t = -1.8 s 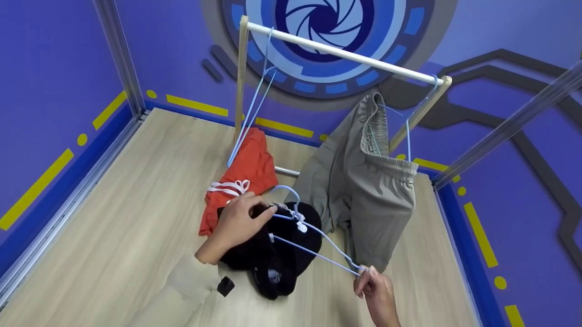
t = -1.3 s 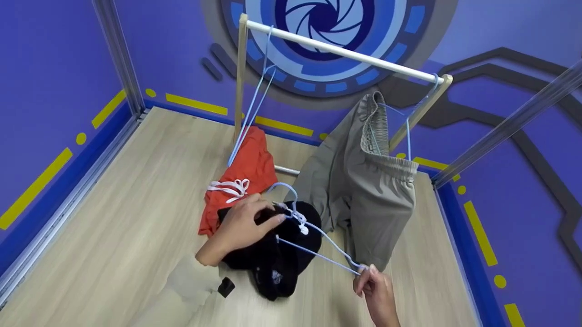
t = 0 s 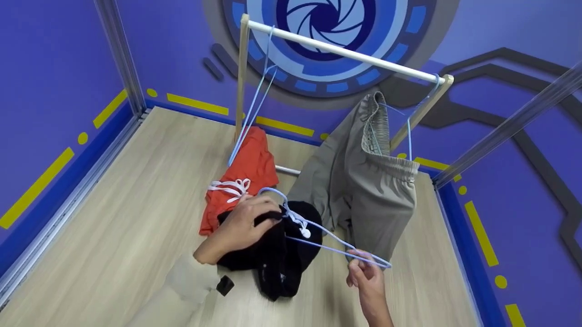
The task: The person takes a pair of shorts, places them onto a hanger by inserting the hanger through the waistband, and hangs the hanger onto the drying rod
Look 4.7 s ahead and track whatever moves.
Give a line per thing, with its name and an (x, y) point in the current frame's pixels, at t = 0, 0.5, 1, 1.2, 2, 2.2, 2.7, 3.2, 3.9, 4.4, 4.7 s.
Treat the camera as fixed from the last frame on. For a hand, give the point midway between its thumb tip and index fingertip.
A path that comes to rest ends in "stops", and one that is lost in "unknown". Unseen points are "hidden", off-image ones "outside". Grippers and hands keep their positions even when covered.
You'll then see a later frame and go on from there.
black shorts: (275, 252) (277, 252) (278, 251) (278, 252) (286, 248) (289, 248) (287, 249) (287, 250) (284, 251) (281, 250) (278, 253)
light blue hanger: (293, 219) (295, 216) (297, 214) (297, 212) (293, 207) (294, 207) (295, 209) (294, 212) (293, 218) (295, 222) (299, 223)
right hand: (353, 260) (324, 265) (307, 271) (306, 273) (351, 252) (359, 249) (368, 246) (377, 249) (378, 248) (369, 247) (360, 246)

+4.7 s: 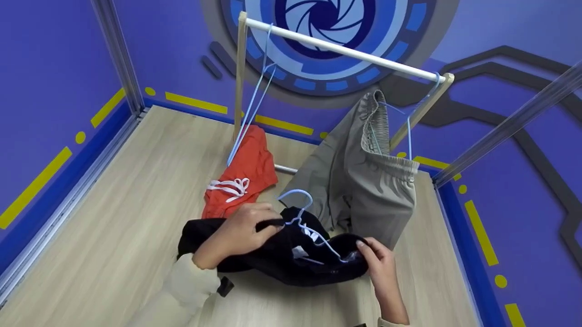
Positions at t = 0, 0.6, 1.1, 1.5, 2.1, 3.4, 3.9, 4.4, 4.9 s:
light blue hanger: (298, 223) (299, 225) (293, 217) (288, 211) (291, 216) (307, 218) (311, 218) (318, 216) (325, 216)
left hand: (286, 230) (287, 229) (283, 223) (279, 216) (281, 222) (281, 225) (275, 226) (268, 227) (257, 232)
right hand: (360, 246) (345, 244) (350, 243) (355, 250) (346, 255) (343, 248) (350, 247) (357, 247) (363, 248)

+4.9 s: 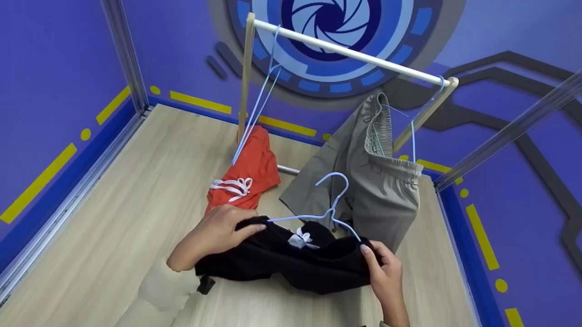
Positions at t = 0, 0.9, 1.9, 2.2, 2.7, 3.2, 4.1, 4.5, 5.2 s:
black shorts: (285, 259) (286, 259) (293, 255) (300, 254) (321, 249) (335, 231) (347, 223) (348, 217) (348, 205)
light blue hanger: (328, 217) (332, 221) (351, 212) (358, 213) (390, 204) (409, 188) (408, 165) (409, 157) (409, 141)
left hand: (261, 231) (263, 227) (258, 208) (253, 205) (254, 210) (267, 219) (248, 219) (237, 214) (228, 215)
right hand: (365, 249) (364, 267) (384, 271) (400, 278) (423, 279) (428, 274) (417, 252) (414, 245) (408, 228)

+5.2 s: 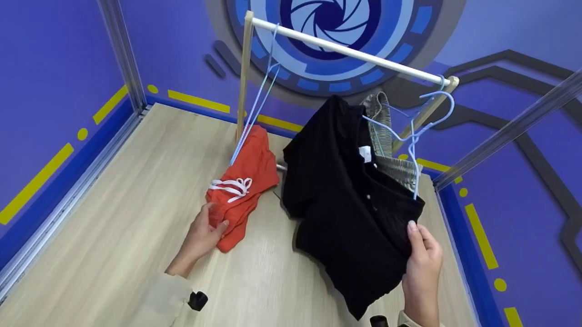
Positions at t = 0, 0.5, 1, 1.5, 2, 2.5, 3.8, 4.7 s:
black shorts: (347, 205) (349, 194) (344, 188) (339, 183) (338, 179) (336, 174) (330, 172) (337, 163)
light blue hanger: (409, 141) (407, 129) (400, 118) (389, 111) (385, 106) (377, 100) (371, 103) (372, 104)
orange shorts with white drawstring: (242, 186) (242, 187) (242, 189) (250, 199) (248, 204) (245, 203) (248, 195) (249, 198)
left hand: (226, 215) (226, 224) (227, 226) (234, 227) (242, 232) (245, 233) (251, 230) (254, 229)
right hand: (408, 228) (404, 215) (397, 203) (392, 195) (390, 185) (384, 178) (369, 185) (380, 193)

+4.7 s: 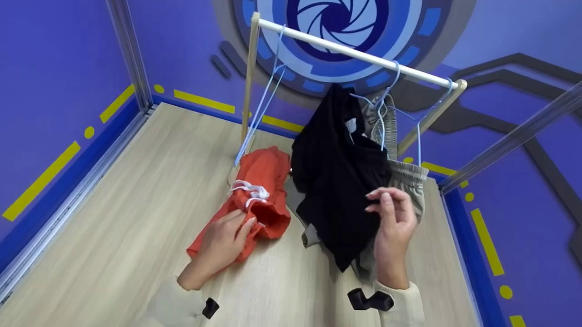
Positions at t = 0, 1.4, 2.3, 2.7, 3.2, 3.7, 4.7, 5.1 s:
orange shorts with white drawstring: (253, 202) (265, 233) (283, 247) (288, 251) (291, 253) (294, 246) (303, 238) (300, 244)
left hand: (257, 230) (280, 235) (266, 230) (262, 223) (266, 232) (254, 219) (248, 194) (251, 206)
right hand: (385, 197) (301, 230) (328, 226) (343, 224) (355, 217) (369, 217) (375, 222) (364, 228)

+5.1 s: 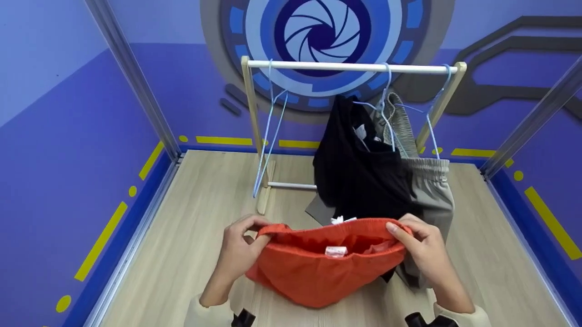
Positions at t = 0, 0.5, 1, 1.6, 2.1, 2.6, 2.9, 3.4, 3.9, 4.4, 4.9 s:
light blue hanger: (272, 127) (272, 127) (272, 127) (272, 127) (273, 129) (279, 127) (283, 126) (283, 123) (280, 126) (280, 120) (278, 129)
left hand: (275, 232) (281, 239) (272, 215) (264, 195) (269, 183) (267, 180) (266, 175) (263, 176) (251, 182) (251, 182) (239, 189)
right hand: (392, 234) (381, 234) (374, 235) (374, 237) (374, 238) (374, 240) (374, 240) (376, 240) (379, 234) stops

